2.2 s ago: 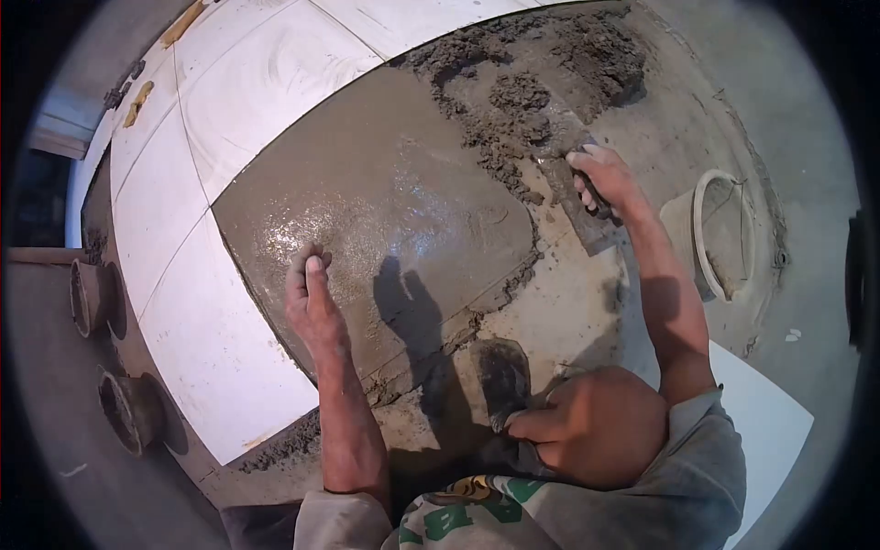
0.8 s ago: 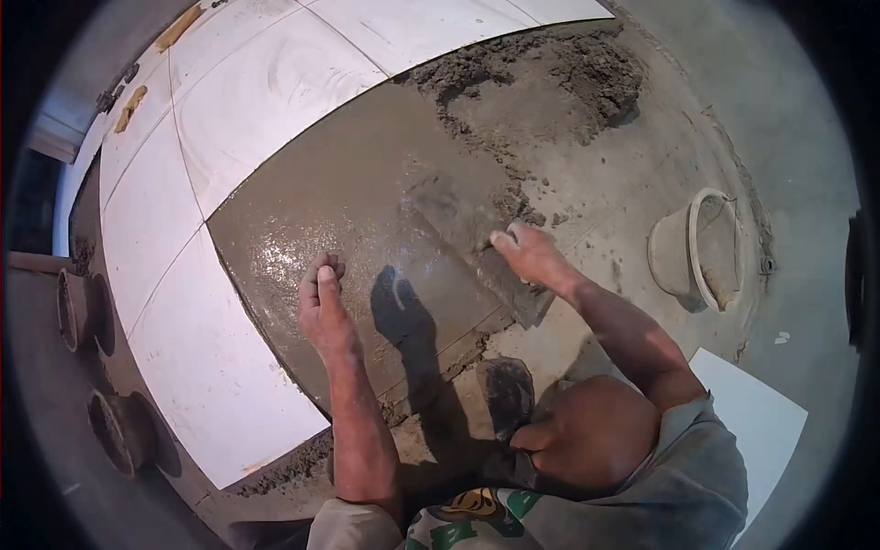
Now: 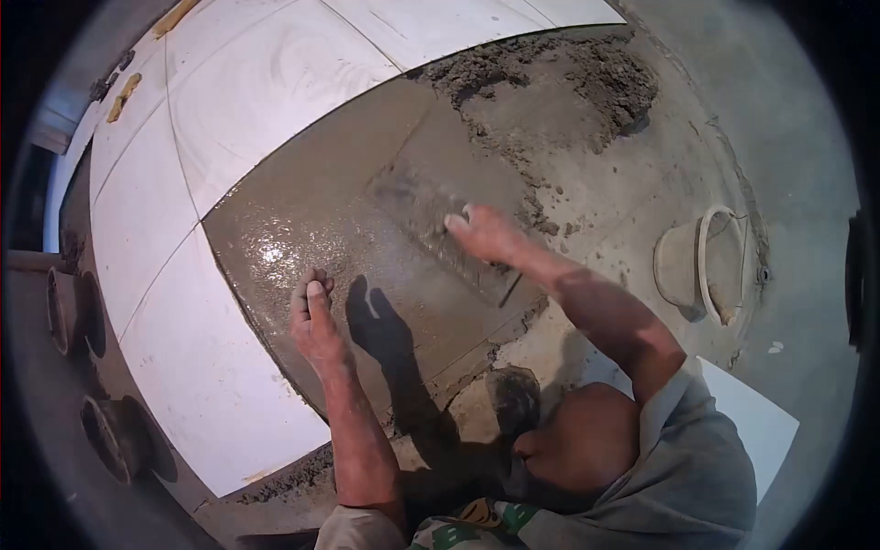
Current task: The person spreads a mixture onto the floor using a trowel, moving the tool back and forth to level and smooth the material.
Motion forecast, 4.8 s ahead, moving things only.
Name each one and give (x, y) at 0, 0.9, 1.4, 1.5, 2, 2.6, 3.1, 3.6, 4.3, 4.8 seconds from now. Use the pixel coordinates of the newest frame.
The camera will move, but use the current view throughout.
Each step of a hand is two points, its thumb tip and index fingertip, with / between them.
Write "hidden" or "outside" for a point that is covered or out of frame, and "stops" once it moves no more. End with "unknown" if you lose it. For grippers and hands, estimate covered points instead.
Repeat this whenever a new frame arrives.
rectangular mortar trowel: (443, 231) (388, 227) (436, 321) (479, 261) (420, 287) (380, 171) (348, 315) (478, 324) (565, 141) (572, 109)
left hand: (311, 285)/(312, 273) (273, 305)/(275, 294) (270, 318)/(271, 299) (267, 321)/(269, 301) (256, 313)/(259, 295) (251, 401)/(252, 389) (270, 402)/(266, 392) (286, 354)/(282, 339) (325, 308)/(322, 295) (323, 310)/(316, 302)
right hand: (449, 217)/(467, 221) (392, 215)/(412, 211) (450, 319)/(466, 307) (496, 256)/(510, 266) (429, 274)/(450, 269) (373, 147)/(393, 142) (343, 310)/(355, 289) (495, 320)/(501, 300) (547, 171)/(562, 163) (566, 96)/(572, 110)

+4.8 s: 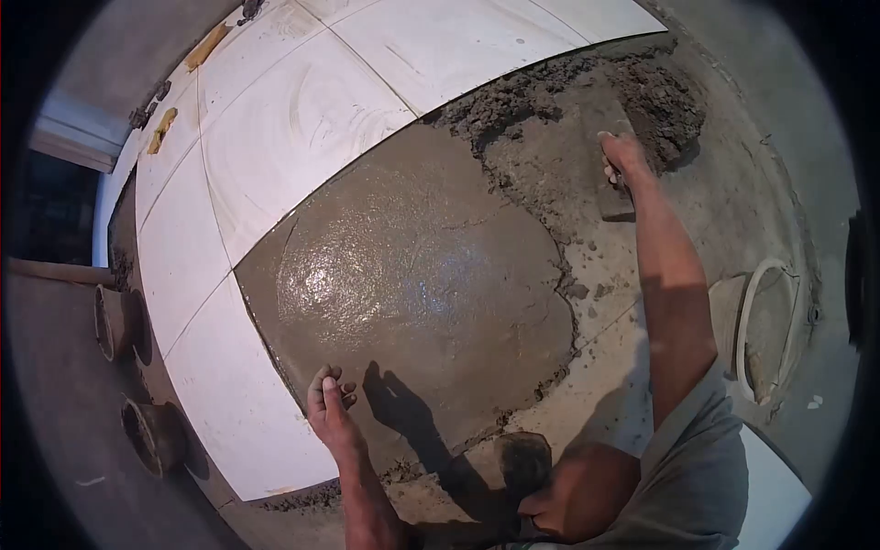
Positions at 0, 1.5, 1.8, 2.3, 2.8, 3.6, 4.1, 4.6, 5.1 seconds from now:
rectangular mortar trowel: (608, 148) (652, 294) (644, 210) (549, 175) (581, 187) (639, 214) (580, 183) (580, 219) (639, 307)
left hand: (326, 381)/(325, 368) (360, 369)/(358, 346) (343, 380)/(343, 362) (343, 391)/(343, 380) (334, 399)/(335, 384) (329, 400)/(331, 383) (344, 395)/(347, 381) (363, 397)/(360, 378) (353, 389)/(352, 366)
right hand: (599, 134)/(608, 149) (634, 322)/(650, 314) (639, 201)/(646, 209) (535, 160)/(550, 153) (563, 172)/(582, 170) (625, 201)/(645, 198) (571, 188)/(584, 176) (566, 207)/(574, 209) (643, 294)/(646, 302)

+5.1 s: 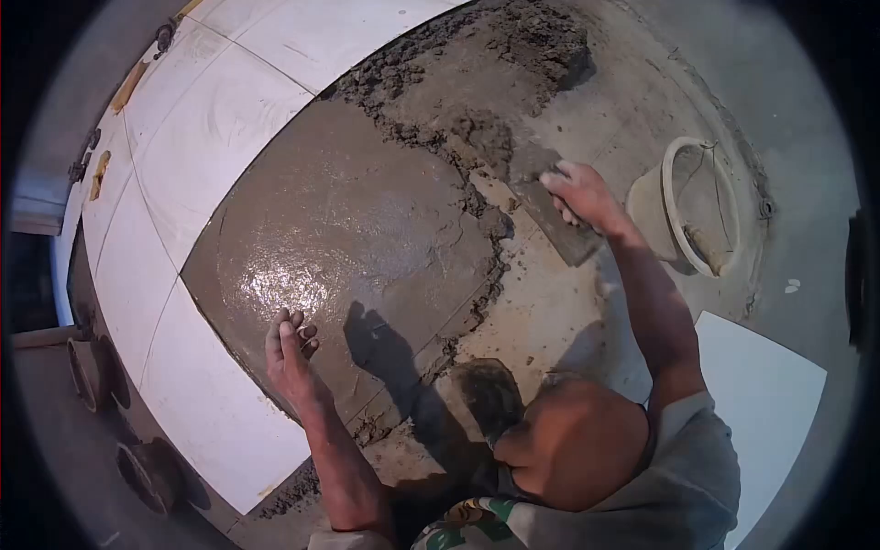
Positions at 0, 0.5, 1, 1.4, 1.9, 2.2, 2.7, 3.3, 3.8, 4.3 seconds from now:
rectangular mortar trowel: (542, 195) (545, 239) (513, 250) (513, 288) (495, 254) (459, 328) (462, 292) (597, 283) stops
left hand: (281, 326)/(282, 312) (260, 316)/(266, 299) (252, 321)/(258, 306) (247, 316)/(253, 302) (233, 331)/(240, 318) (241, 323)/(249, 309) (242, 322)/(249, 309) (263, 309)/(268, 295) (283, 306)/(286, 293) (274, 309)/(279, 296)
right hand: (540, 181)/(549, 191) (542, 284)/(549, 268) (523, 240)/(546, 241) (525, 295)/(547, 295) (504, 243)/(522, 249) (473, 330)/(494, 316) (469, 291)/(489, 293) (599, 281)/(609, 289) (534, 230)/(536, 246) (585, 256)/(594, 254)

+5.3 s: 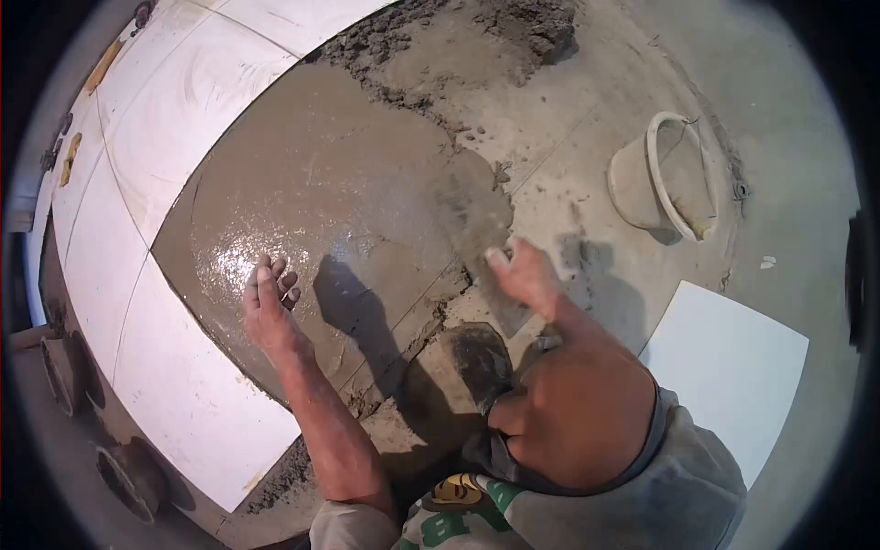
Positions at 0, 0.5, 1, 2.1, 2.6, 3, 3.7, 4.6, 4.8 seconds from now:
rectangular mortar trowel: (484, 252) (478, 243) (440, 259) (438, 236) (388, 288) (397, 335) (353, 288) (504, 122) (472, 73)
left hand: (261, 268)/(265, 257) (246, 277)/(251, 265) (261, 254)/(267, 244) (230, 284)/(237, 273) (224, 278)/(234, 269) (218, 289)/(228, 277) (201, 314)/(211, 301) (226, 296)/(233, 289) (229, 331)/(235, 328)
right hand: (490, 250)/(509, 245) (482, 241)/(506, 233) (447, 265)/(468, 251) (446, 230)/(471, 225) (393, 288)/(409, 266) (407, 344)/(418, 318) (355, 288)/(373, 266) (507, 112)/(527, 111) (471, 68)/(490, 69)

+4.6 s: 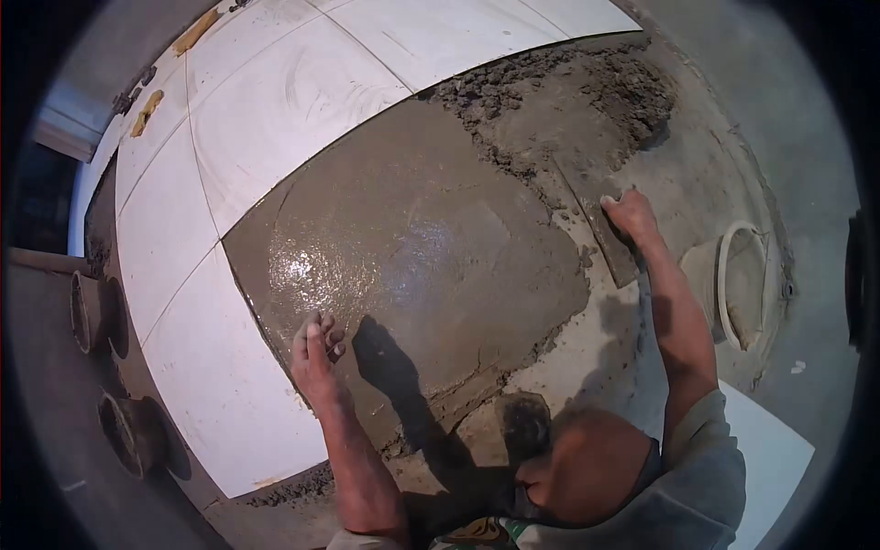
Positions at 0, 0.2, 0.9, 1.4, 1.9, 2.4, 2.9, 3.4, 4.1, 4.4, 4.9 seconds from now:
rectangular mortar trowel: (598, 209) (577, 151) (523, 144) (498, 117) (490, 147) (441, 155) (444, 157) (447, 156) (511, 193) (503, 166) (495, 141)
left hand: (311, 325)/(314, 315) (303, 356)/(305, 350) (314, 362)/(316, 354) (323, 375)/(325, 366) (325, 383)/(328, 376) (343, 376)/(344, 370) (339, 392)/(340, 381) (344, 392)/(344, 380) (366, 386)/(367, 376) (372, 380)/(373, 369) (385, 369)/(383, 361)
right hand: (604, 201)/(620, 201) (577, 147)/(593, 150) (515, 128)/(530, 127) (491, 145)/(506, 133) (490, 131)/(510, 130) (433, 141)/(452, 141) (431, 140)/(450, 142) (435, 140)/(453, 141) (504, 170)/(516, 178) (514, 135)/(514, 160) (491, 111)/(492, 135)

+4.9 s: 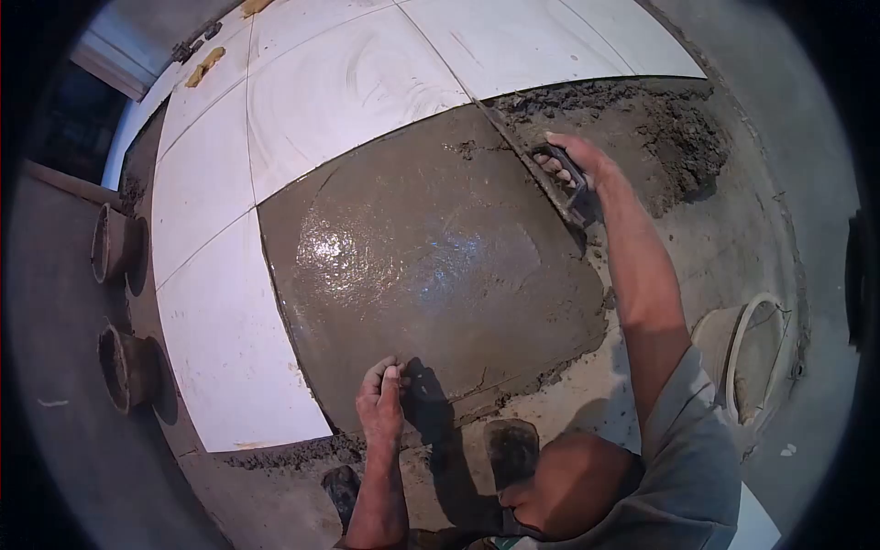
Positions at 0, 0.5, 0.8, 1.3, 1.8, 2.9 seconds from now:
rectangular mortar trowel: (545, 166) (535, 168) (517, 174) (498, 171) (449, 208) (411, 206)
left hand: (391, 367)/(391, 359) (418, 365)/(416, 355) (426, 372)/(426, 363) (423, 372)/(421, 363) (414, 375)/(414, 366) (366, 380)/(370, 371)
right hand: (546, 136)/(543, 159) (531, 133)/(535, 157) (513, 146)/(524, 159) (493, 148)/(508, 156) (446, 187)/(463, 187) (405, 186)/(425, 191)

